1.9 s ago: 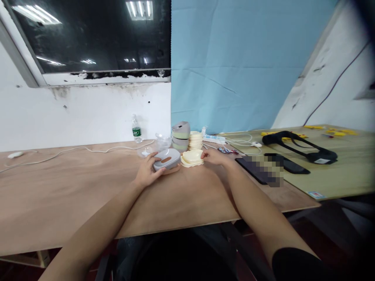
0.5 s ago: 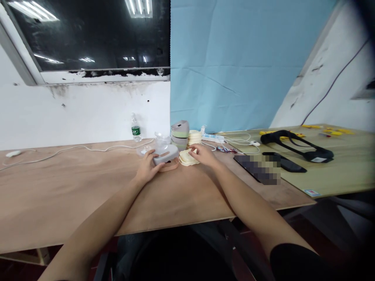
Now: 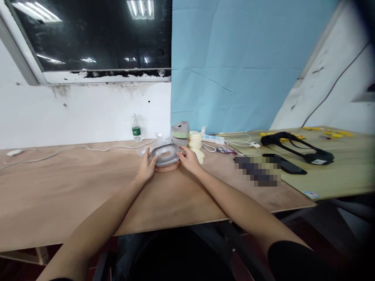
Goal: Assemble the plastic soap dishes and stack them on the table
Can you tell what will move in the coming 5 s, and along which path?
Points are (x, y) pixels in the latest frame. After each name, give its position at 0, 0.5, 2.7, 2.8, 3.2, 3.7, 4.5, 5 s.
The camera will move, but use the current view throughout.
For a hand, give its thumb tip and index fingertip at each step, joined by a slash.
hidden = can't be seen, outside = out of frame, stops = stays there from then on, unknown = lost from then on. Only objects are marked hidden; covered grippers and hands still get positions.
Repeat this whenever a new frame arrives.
left hand: (157, 155)/(150, 146) (156, 157)/(154, 153) unknown
right hand: (178, 153)/(177, 147) (176, 155)/(178, 149) (174, 162)/(172, 154) (174, 162)/(173, 154) (174, 162)/(173, 158) (174, 164)/(172, 159) (172, 168)/(168, 155) (180, 156)/(178, 155)

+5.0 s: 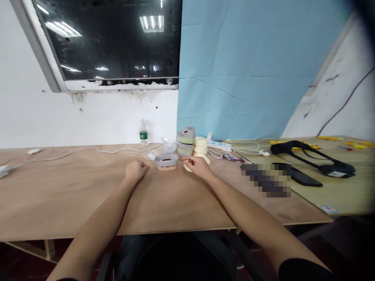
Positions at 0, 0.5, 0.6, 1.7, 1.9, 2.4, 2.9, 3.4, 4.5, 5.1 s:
gray slotted soap dish insert: (166, 160) (166, 160) (166, 160) (166, 160) (166, 160) (166, 160) (166, 160) (165, 153) (167, 169) (167, 178)
cream soap dish base: (199, 160) (193, 162) (192, 162) (159, 165) (162, 163) (168, 174) (167, 183) stops
left hand: (149, 167)/(145, 170) (148, 163)/(144, 170) (151, 166)/(149, 167) (158, 167)/(154, 152) (154, 162)/(152, 157) (158, 169)/(152, 176) (157, 167)/(154, 160) (156, 163)/(149, 149) (156, 165)/(154, 168) (160, 170)/(156, 174)
right hand: (185, 161)/(183, 160) (195, 156)/(195, 155) (193, 159)/(194, 158) (172, 176)/(172, 175) (177, 169)/(177, 171) (182, 161)/(183, 167) (176, 168)/(175, 157) (180, 162)/(179, 149) (179, 161)/(177, 158) (177, 171)/(169, 168)

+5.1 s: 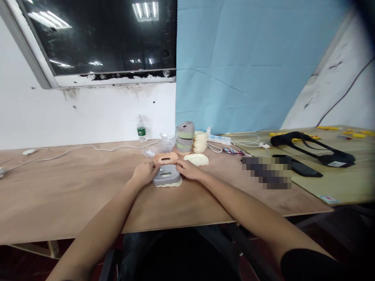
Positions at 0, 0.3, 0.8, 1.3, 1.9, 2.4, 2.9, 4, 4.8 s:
gray slotted soap dish insert: (167, 175) (167, 176) (165, 176) (165, 176) (165, 176) (165, 176) (163, 176) (126, 155) (121, 160)
clear soap dish lid with sticker: (151, 151) (151, 151) (150, 152) (143, 145) (167, 161) (165, 170) (162, 171) (123, 152) (121, 155)
left hand: (159, 166)/(155, 170) (160, 168)/(156, 170) (150, 160)/(149, 149) (144, 153)/(140, 149) (157, 157)/(156, 153) (160, 165)/(156, 173) (157, 165)/(150, 174) (131, 159)/(130, 155) (159, 169)/(155, 165)
right hand: (177, 167)/(168, 164) (178, 170)/(168, 165) (176, 168)/(167, 165) (175, 168)/(170, 164) (176, 158)/(180, 165) (173, 166)/(181, 174) (174, 166)/(181, 176) (173, 171)/(177, 174) (185, 162)/(187, 159)

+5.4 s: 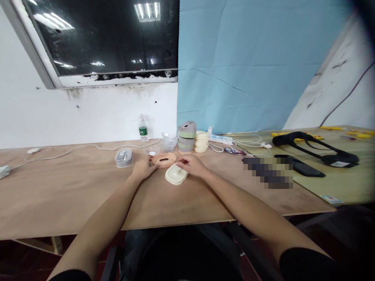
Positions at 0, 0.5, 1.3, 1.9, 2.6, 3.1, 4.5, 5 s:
peach slotted soap dish insert: (164, 160) (166, 157) (170, 159) (169, 167) stops
clear soap dish lid with sticker: (152, 153) (152, 153) (152, 153) (152, 153) (151, 153) (157, 148) (169, 165) (170, 163)
left hand: (158, 165)/(154, 158) (160, 163)/(158, 160) (155, 155)/(160, 161) (161, 162)/(159, 172) (156, 163)/(152, 155) (149, 152)/(149, 149) (159, 161)/(163, 161) (168, 180)/(166, 158)
right hand: (177, 164)/(176, 163) (180, 165)/(180, 159) (180, 155)/(177, 154) (177, 162)/(183, 171) (177, 165)/(184, 172) (179, 157)/(183, 161) (178, 164)/(188, 173) (182, 158)/(187, 168)

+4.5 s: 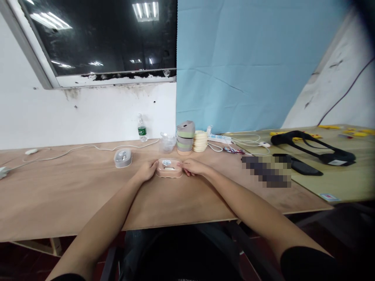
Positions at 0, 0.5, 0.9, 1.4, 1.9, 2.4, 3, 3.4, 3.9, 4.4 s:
gray slotted soap dish insert: (123, 159) (123, 159) (123, 159) (123, 159) (127, 160) (121, 160) (112, 162) stops
peach slotted soap dish insert: (169, 169) (171, 167) (165, 161) (122, 150) (122, 151) (114, 151) (110, 154) stops
clear soap dish lid with sticker: (168, 165) (169, 163) (165, 158) (122, 145) (121, 147) (113, 147) (109, 148) stops
left hand: (158, 161)/(162, 161) (167, 180)/(165, 158) (161, 172)/(162, 154) (129, 154)/(115, 145) (131, 158)/(112, 148) (124, 158)/(101, 149) (144, 155)/(139, 149) (150, 164)/(143, 161) (142, 162)/(135, 161) (138, 161)/(132, 162)
right hand: (177, 164)/(187, 173) (181, 157)/(186, 168) (181, 156)/(184, 167) (179, 158)/(184, 167) (179, 159)/(184, 167) (179, 160)/(185, 168) (177, 158)/(178, 160) (169, 137)/(172, 131) (199, 127)/(197, 125) (201, 135)/(201, 133)

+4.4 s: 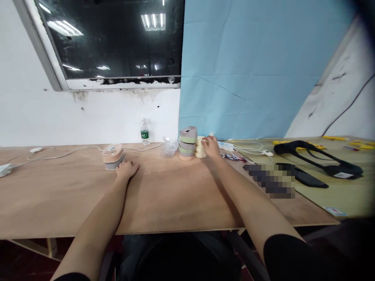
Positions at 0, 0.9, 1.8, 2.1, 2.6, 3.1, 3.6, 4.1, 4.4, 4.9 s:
cream soap dish base: (201, 140) (156, 161) (157, 170) (157, 173) stops
clear soap dish lid with sticker: (170, 142) (170, 142) (168, 142) (167, 139) (160, 158) (157, 158) (147, 160) stops
gray slotted soap dish insert: (188, 131) (188, 131) (188, 131) (188, 131) (188, 131) (188, 131) (186, 133) (186, 123) (163, 138) (159, 159)
left hand: (139, 164)/(133, 165) (150, 160)/(149, 156) unknown
right hand: (203, 141)/(203, 139) (170, 165)/(168, 164) (166, 145)/(166, 143) (167, 143)/(166, 141) (168, 158)/(170, 158) (167, 159)/(168, 153) (187, 131)/(186, 126) (187, 131)/(186, 128) (170, 149)/(174, 145) (170, 157)/(170, 160)

